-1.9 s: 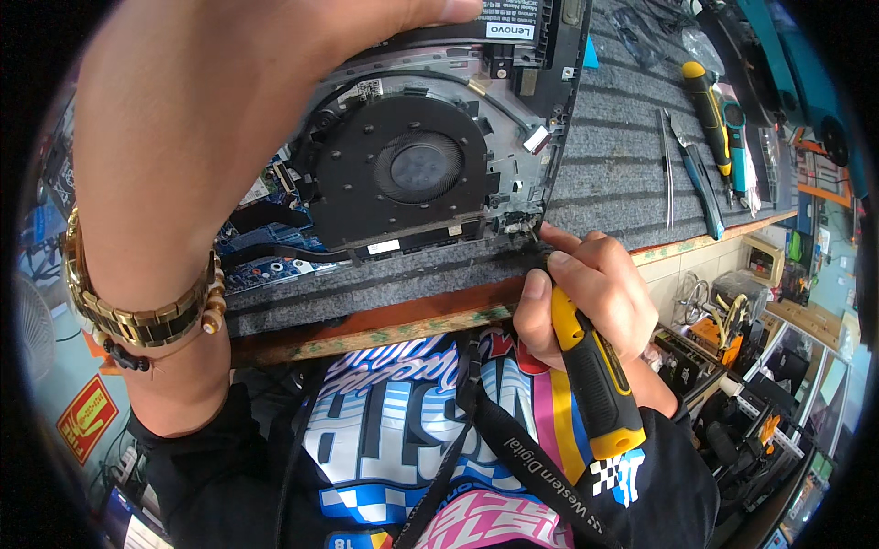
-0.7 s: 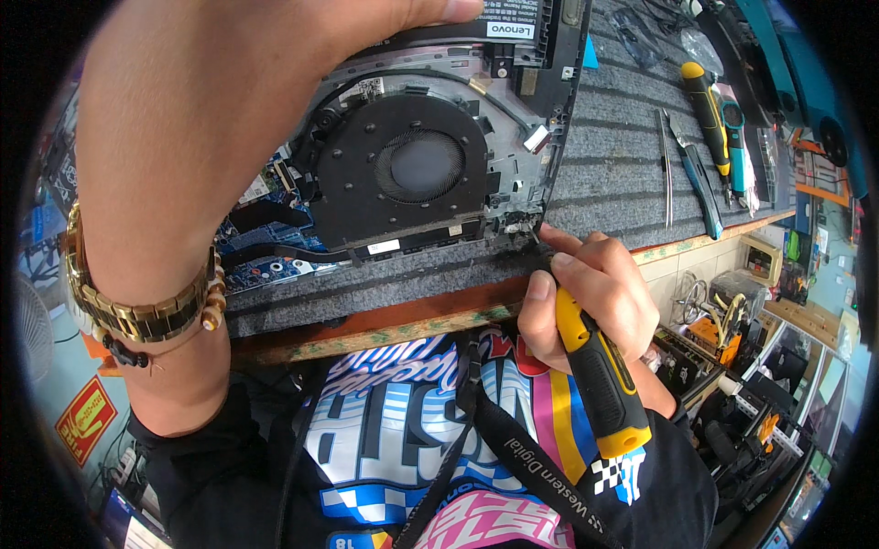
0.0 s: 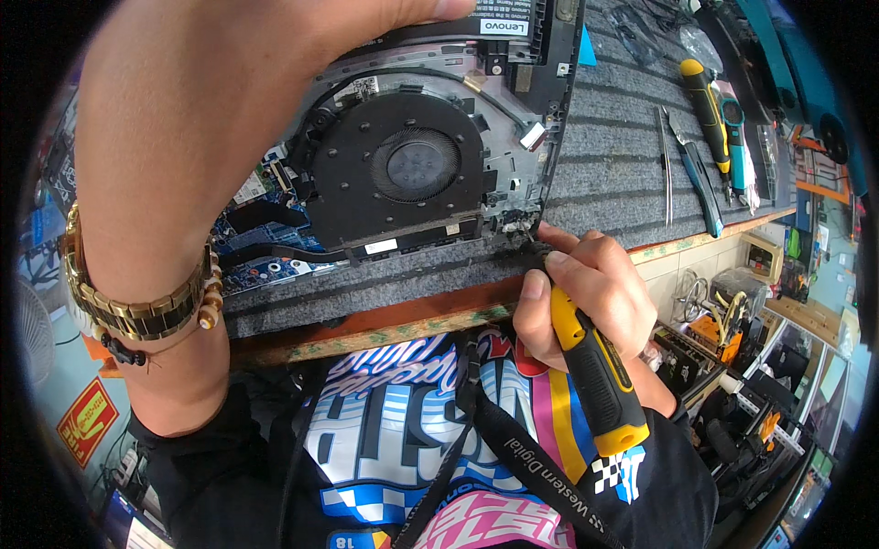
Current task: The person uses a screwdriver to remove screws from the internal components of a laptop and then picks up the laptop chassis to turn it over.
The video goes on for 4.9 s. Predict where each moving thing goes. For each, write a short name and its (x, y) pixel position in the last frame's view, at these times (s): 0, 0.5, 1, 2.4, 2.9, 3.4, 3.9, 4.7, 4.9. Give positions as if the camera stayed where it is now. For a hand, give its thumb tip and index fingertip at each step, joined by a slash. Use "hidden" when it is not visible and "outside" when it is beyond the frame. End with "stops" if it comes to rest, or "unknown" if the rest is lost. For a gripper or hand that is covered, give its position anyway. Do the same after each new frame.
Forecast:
opened Lenovo laptop: (332, 129) (335, 128) (334, 123) (338, 121) (327, 118) (292, 111) (265, 86) hidden hidden
yellow and black electric screwdriver: (589, 353) (585, 354) (588, 353) (618, 334) (665, 291) (673, 283) (653, 284) hidden hidden
left hand: (400, 73)/outside (408, 76)/outside (414, 68)/outside (437, 16)/outside (400, 9)/outside outside outside unknown
right hand: (523, 271)/(549, 268) (524, 268)/(549, 266) (525, 271)/(550, 268) (552, 266)/(577, 257) (626, 250)/(636, 228) (648, 238)/(657, 220) (619, 232)/(624, 220) unknown

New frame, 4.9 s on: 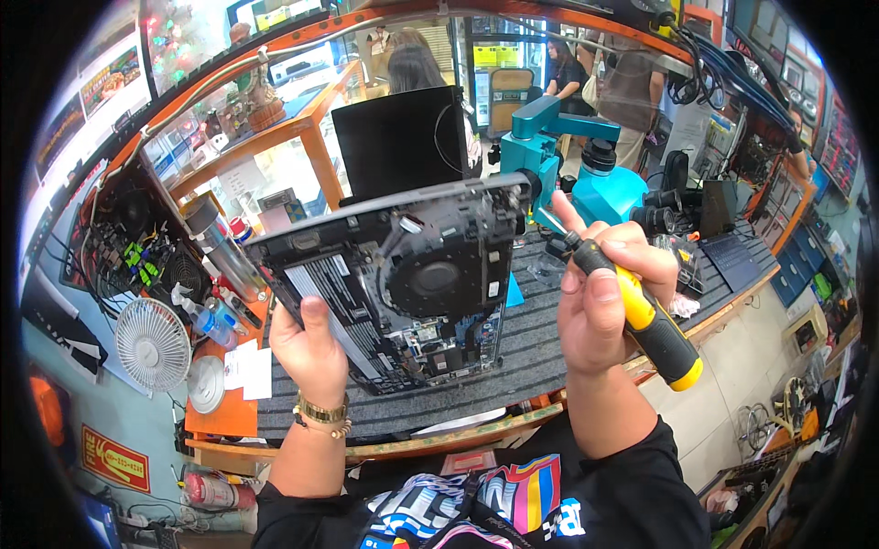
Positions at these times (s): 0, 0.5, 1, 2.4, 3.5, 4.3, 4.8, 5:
opened Lenovo laptop: (401, 291) (405, 303) (436, 332) (446, 318) (450, 314) (455, 309) stops
yellow and black electric screwdriver: (637, 310) (624, 316) (629, 309) (565, 318) (547, 321) stops
left hand: (305, 296)/(318, 290) (307, 301)/(263, 263) (476, 251)/(447, 197) (485, 210)/(468, 190) (480, 207)/(459, 202) (487, 208)/(461, 216) stops
right hand: (591, 280)/(616, 248) (578, 282)/(601, 254) (582, 276)/(607, 249) (519, 256)/(557, 244) (505, 262)/(544, 252) stops

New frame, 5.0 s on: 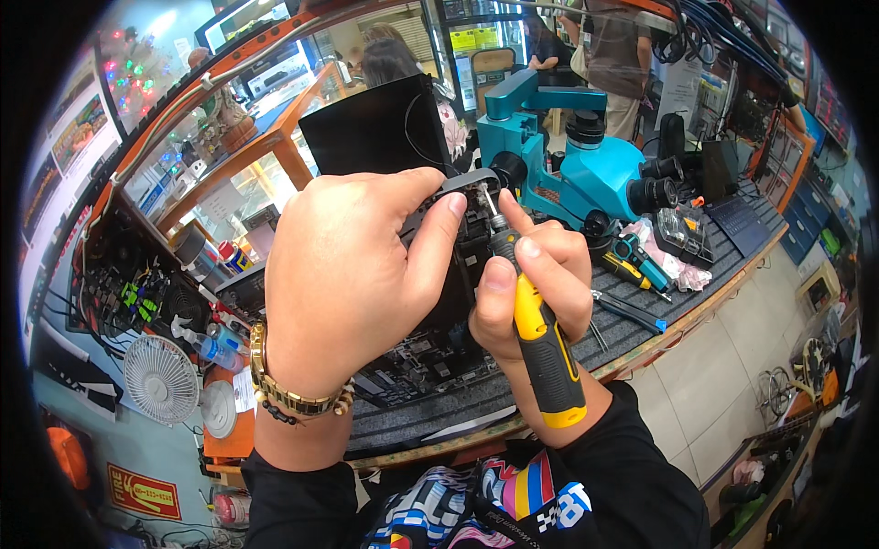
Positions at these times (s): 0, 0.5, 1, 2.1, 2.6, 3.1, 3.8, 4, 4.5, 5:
opened Lenovo laptop: (431, 323) (433, 322) (433, 321) (430, 313) (428, 301) (430, 306) stops
yellow and black electric screwdriver: (539, 324) (538, 324) (538, 323) (572, 316) (618, 197) (613, 184) (610, 180) stops
left hand: (454, 204)/(428, 212) (455, 203)/(431, 207) (455, 203)/(431, 205) (453, 197)/(432, 194) (446, 193)/(429, 186) (445, 198)/(426, 187) (448, 199)/(432, 188) (451, 200)/(433, 194) (451, 198)/(434, 186) (449, 197)/(432, 186)

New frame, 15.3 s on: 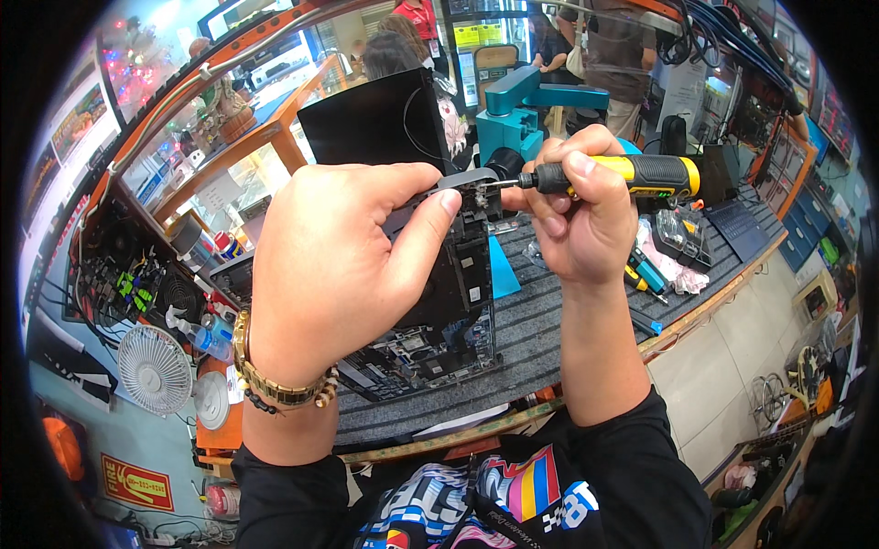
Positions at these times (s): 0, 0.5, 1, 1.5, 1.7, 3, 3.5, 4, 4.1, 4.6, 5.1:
opened Lenovo laptop: (424, 312) (425, 311) (425, 311) (424, 313) (425, 310) (412, 286) stops
yellow and black electric screwdriver: (614, 174) (613, 177) (613, 175) (613, 175) (617, 178) (518, 290) stops
left hand: (445, 197)/(429, 187) (449, 201)/(431, 197) (446, 198)/(428, 192) (445, 201)/(429, 194) (445, 195)/(428, 185) (428, 173)/(412, 168) (431, 175)/(414, 166) (437, 174)/(420, 169) (440, 175)/(423, 171) (438, 177)/(421, 169) (431, 175)/(416, 167)
right hand: (575, 154)/(566, 162) (576, 155)/(567, 163) (575, 155)/(568, 164) (574, 154)/(566, 162) (579, 155)/(567, 161) (473, 234)/(503, 218) (460, 230)/(499, 214) (460, 231)/(493, 216) stops

